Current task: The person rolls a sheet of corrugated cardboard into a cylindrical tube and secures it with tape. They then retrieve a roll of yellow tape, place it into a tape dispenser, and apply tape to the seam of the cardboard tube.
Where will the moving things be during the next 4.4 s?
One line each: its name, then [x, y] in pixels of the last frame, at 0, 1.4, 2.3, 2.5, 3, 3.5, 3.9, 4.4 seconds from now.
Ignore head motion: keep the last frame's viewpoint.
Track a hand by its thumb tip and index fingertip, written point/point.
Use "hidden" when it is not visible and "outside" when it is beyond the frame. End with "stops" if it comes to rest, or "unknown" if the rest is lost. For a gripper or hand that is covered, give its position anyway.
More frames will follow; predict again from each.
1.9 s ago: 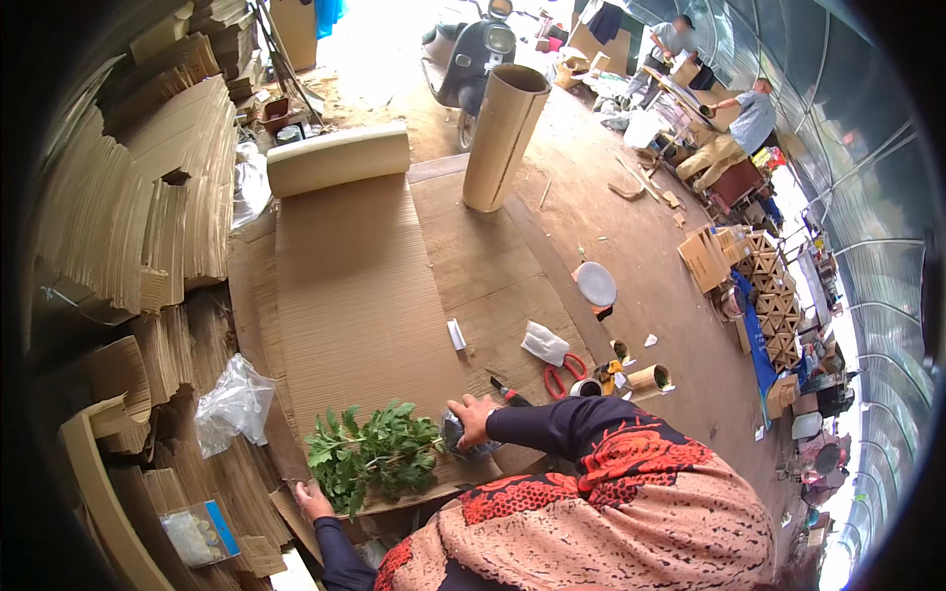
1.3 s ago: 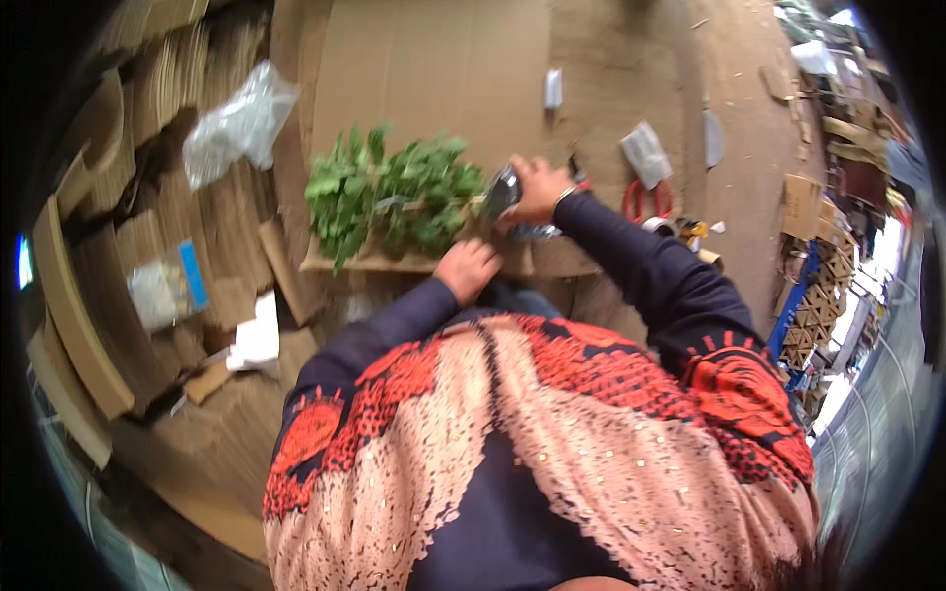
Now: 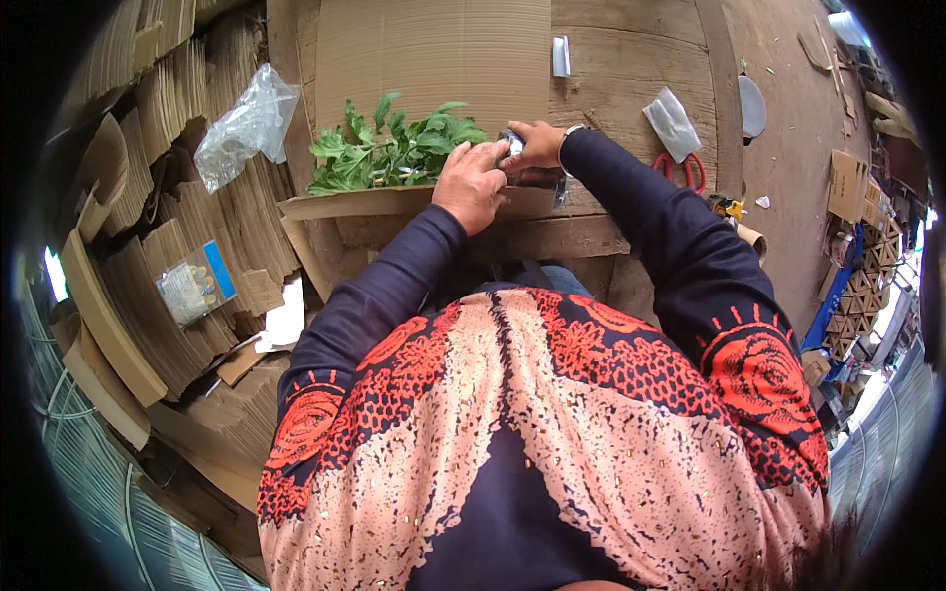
leafy potted plant: [406, 154] [365, 102] [362, 104] [355, 102] hidden hidden hidden hidden
corrugated cardboard wrap: [406, 201] [423, 151] [436, 146] [427, 146] [425, 132] [403, 107] [409, 92] [391, 91]
small white label: [560, 56] [560, 56] [560, 56] [560, 56] [560, 56] [560, 56] [573, 66] [594, 49]
left hand: [500, 198]/[498, 185] [474, 106]/[467, 96] [472, 115]/[467, 115] [450, 116]/[441, 119] [433, 92]/[424, 97] [495, 146]/[510, 66] [488, 138]/[508, 61] [498, 129]/[516, 55]
right hand: [498, 172]/[511, 127] [533, 166]/[522, 121] [529, 154]/[530, 121] [528, 155]/[527, 121] [533, 162]/[529, 92] [532, 135]/[528, 70] [581, 67]/[596, 46] [534, 136]/[537, 63]

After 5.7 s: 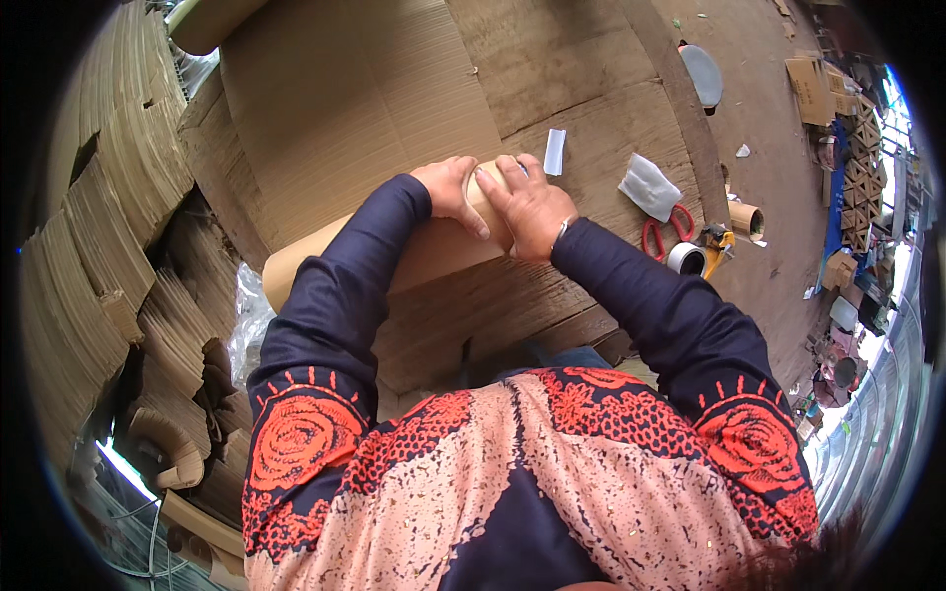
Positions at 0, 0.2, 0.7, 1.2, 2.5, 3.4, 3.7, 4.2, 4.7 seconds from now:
corrugated cardboard wrap: [429, 244] [417, 240] [392, 183] [400, 194] [407, 316] [457, 289] [463, 291] [435, 321] [442, 307]
red and black utility knife: [599, 266] [599, 266] [599, 266] hidden hidden hidden hidden hidden [584, 248]
left hand: [481, 237]/[471, 165] [476, 216]/[468, 162] [461, 201]/[448, 114] [450, 194]/[444, 116] [541, 296]/[531, 263] [498, 287]/[474, 264] [497, 294]/[476, 273] [492, 329]/[464, 279] [484, 319]/[454, 262]
right hand: [516, 242]/[481, 172] [512, 230]/[472, 153] [490, 159]/[523, 89] [482, 191]/[501, 158] [567, 304]/[538, 253] [582, 296]/[562, 224] [582, 301]/[561, 229] [557, 310]/[524, 234] [588, 259]/[600, 233]

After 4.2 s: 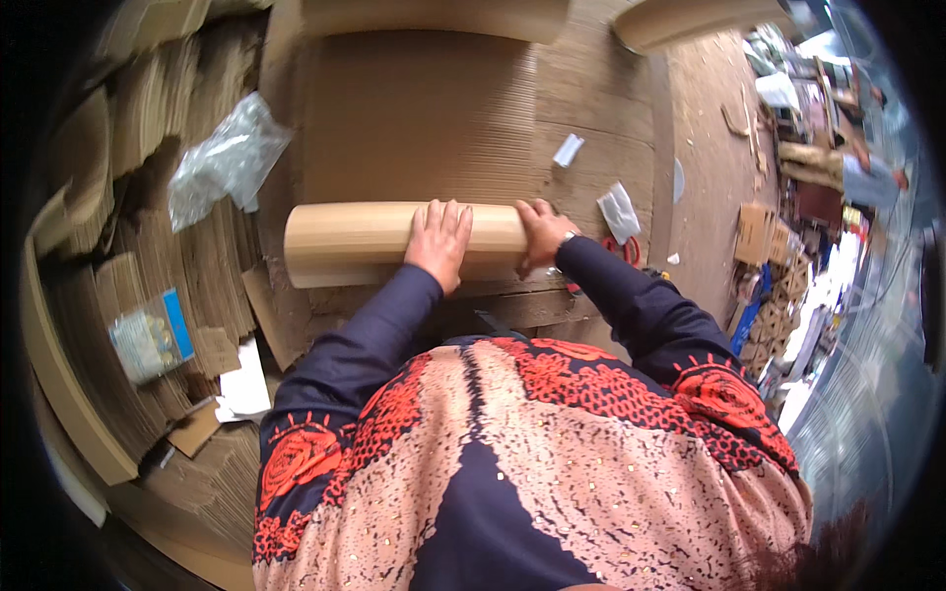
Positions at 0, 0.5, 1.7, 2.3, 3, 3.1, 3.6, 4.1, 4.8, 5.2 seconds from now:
corrugated cardboard wrap: [406, 241] [416, 233] [397, 251] [405, 245] [414, 266] [415, 267] [438, 267] [434, 264] [436, 243] [396, 245]
red and black utility knife: hidden [545, 253] [343, 186] [573, 205] stops
left hand: [455, 272]/[465, 206] [443, 266]/[451, 198] [476, 261]/[476, 237] [453, 270]/[463, 229] [378, 292]/[374, 232] [371, 293]/[369, 240] [369, 294]/[365, 265] [377, 291]/[380, 248] [433, 274]/[432, 216] [448, 283]/[448, 216]
right hand: [523, 275]/[521, 203] [547, 260]/[563, 244] [358, 198]/[334, 187] [520, 267]/[511, 201] [504, 288]/[499, 245] [505, 287]/[498, 251] [505, 289]/[490, 269] [500, 283]/[484, 259] [499, 278]/[477, 214] [498, 276]/[474, 212]

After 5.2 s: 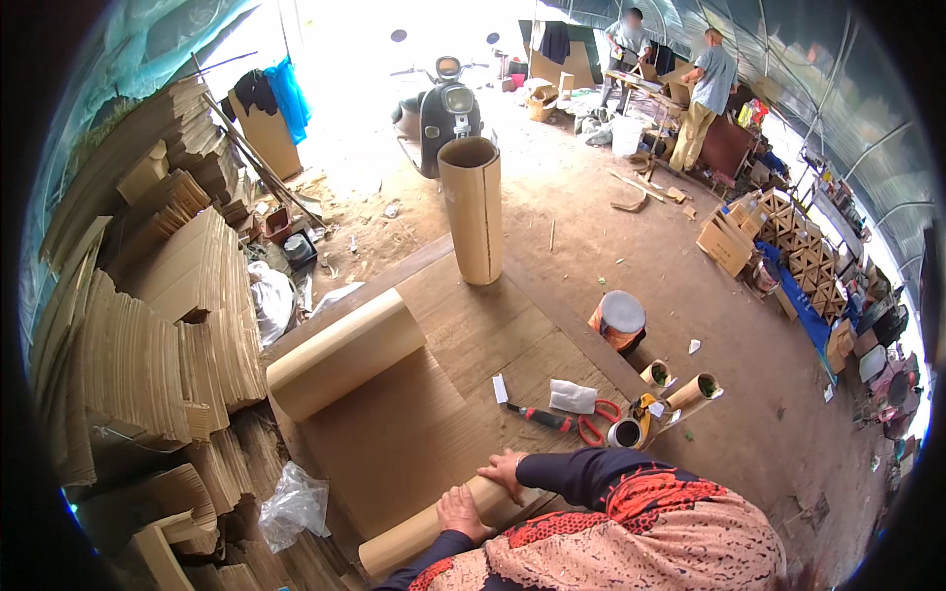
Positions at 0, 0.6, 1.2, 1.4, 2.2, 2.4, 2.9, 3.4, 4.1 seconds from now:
red and black utility knife: [541, 417] [541, 417] [531, 412] [527, 419] [399, 510] [395, 520] [394, 526] [425, 505] [486, 470]
left hand: [494, 529]/[461, 487] [489, 525]/[460, 486] [488, 530]/[459, 488] [489, 531]/[462, 488] [495, 514]/[487, 493] [500, 511]/[497, 501] [508, 515]/[503, 519] [497, 507]/[487, 487] [502, 523]/[476, 488]
right hand: [525, 503]/[478, 473] [526, 466]/[516, 444] [546, 423]/[542, 408] [547, 423]/[546, 416] [413, 505]/[389, 507] [406, 514]/[383, 519] [399, 520]/[378, 523] [426, 504]/[420, 503] [493, 465]/[482, 466]

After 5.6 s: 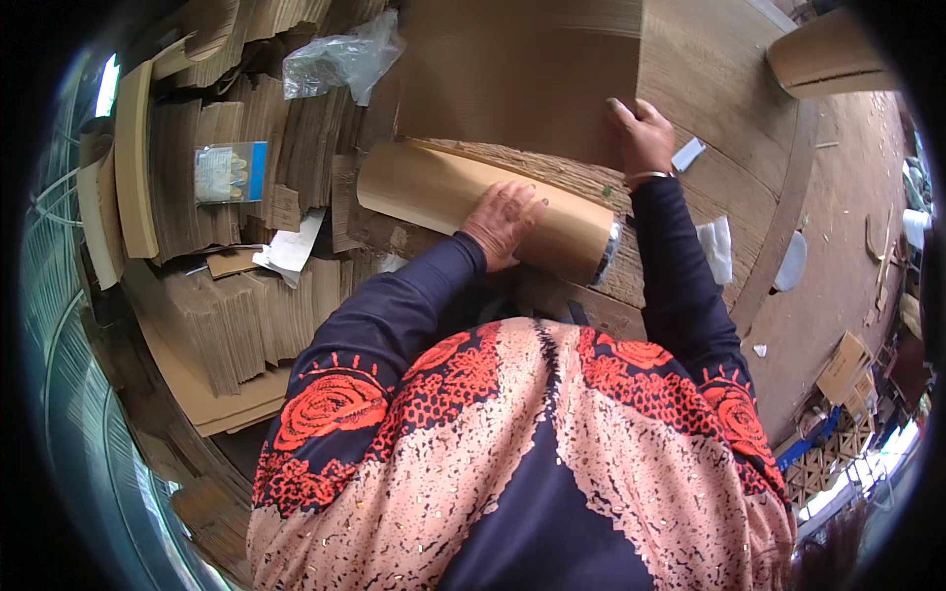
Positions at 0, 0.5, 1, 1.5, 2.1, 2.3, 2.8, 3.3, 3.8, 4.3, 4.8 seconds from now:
corrugated cardboard wrap: [480, 210] [484, 207] [478, 205] [492, 209] [504, 215] [502, 222] [467, 248] [460, 261] [462, 271] [479, 274] [467, 276]
partly unrolled corrugated cardboard roll: [520, 74] [528, 50] [533, 33] stops
yellow tape dispenser with tape roll: [695, 343] [695, 343] [695, 343] [695, 343] [695, 343] [695, 343] [695, 343] [695, 343] [695, 343] [695, 343] [687, 326]
left hand: [518, 256]/[545, 201] [522, 259]/[547, 207] [518, 258]/[541, 201] [554, 210]/[548, 191] [568, 197]/[576, 200] [565, 200]/[572, 202] [528, 280]/[547, 248] [519, 303]/[534, 270] [519, 306]/[546, 266] [518, 305]/[553, 274] [520, 304]/[553, 274]
right hand: [608, 98]/[612, 101] [651, 76]/[645, 90] [580, 226]/[605, 170] [559, 274]/[578, 198] [554, 283]/[574, 205] [554, 286]/[572, 215] [545, 299]/[552, 277] [539, 300]/[585, 267] [536, 309]/[584, 265] [606, 322]/[642, 314] [675, 332]/[679, 324]

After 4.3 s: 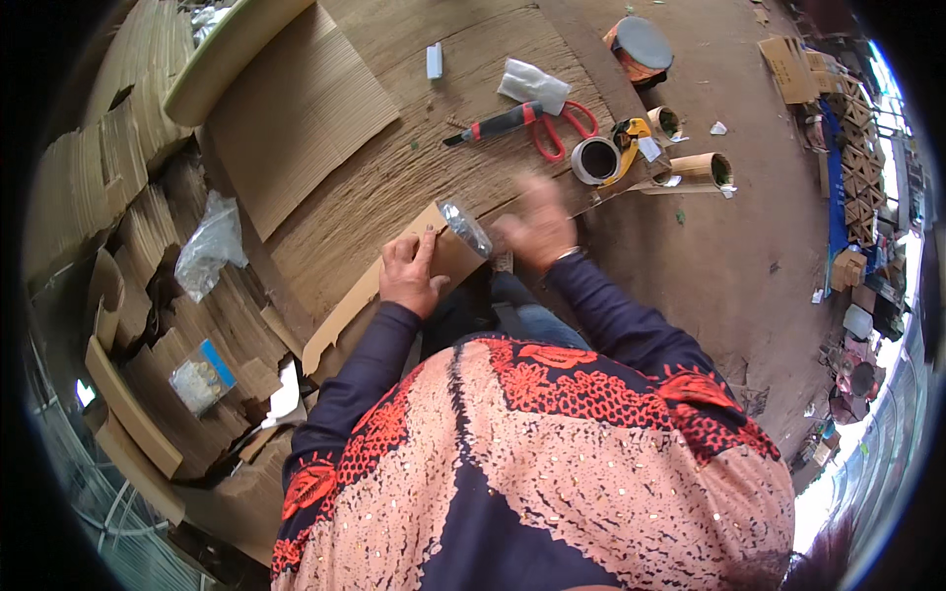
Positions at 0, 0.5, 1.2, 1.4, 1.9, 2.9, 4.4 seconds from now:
corrugated cardboard wrap: [384, 288] [379, 297] [380, 294] [376, 303] [376, 311] [368, 285] [358, 268]
yellow tape dispenser with tape roll: [610, 154] [608, 160] [534, 197] [523, 208] [451, 227] [485, 252] [491, 232]
left hand: [443, 282]/[432, 232] [444, 281]/[432, 232] [449, 278]/[439, 231] [450, 278]/[440, 231] [455, 277]/[443, 234] [456, 271]/[459, 233] [459, 251]/[450, 195]
right hand: [510, 220]/[523, 182] [603, 174]/[602, 167] [545, 210]/[540, 178] [535, 218]/[534, 172] [464, 241]/[458, 194] [503, 277]/[497, 215] [482, 268]/[517, 239]

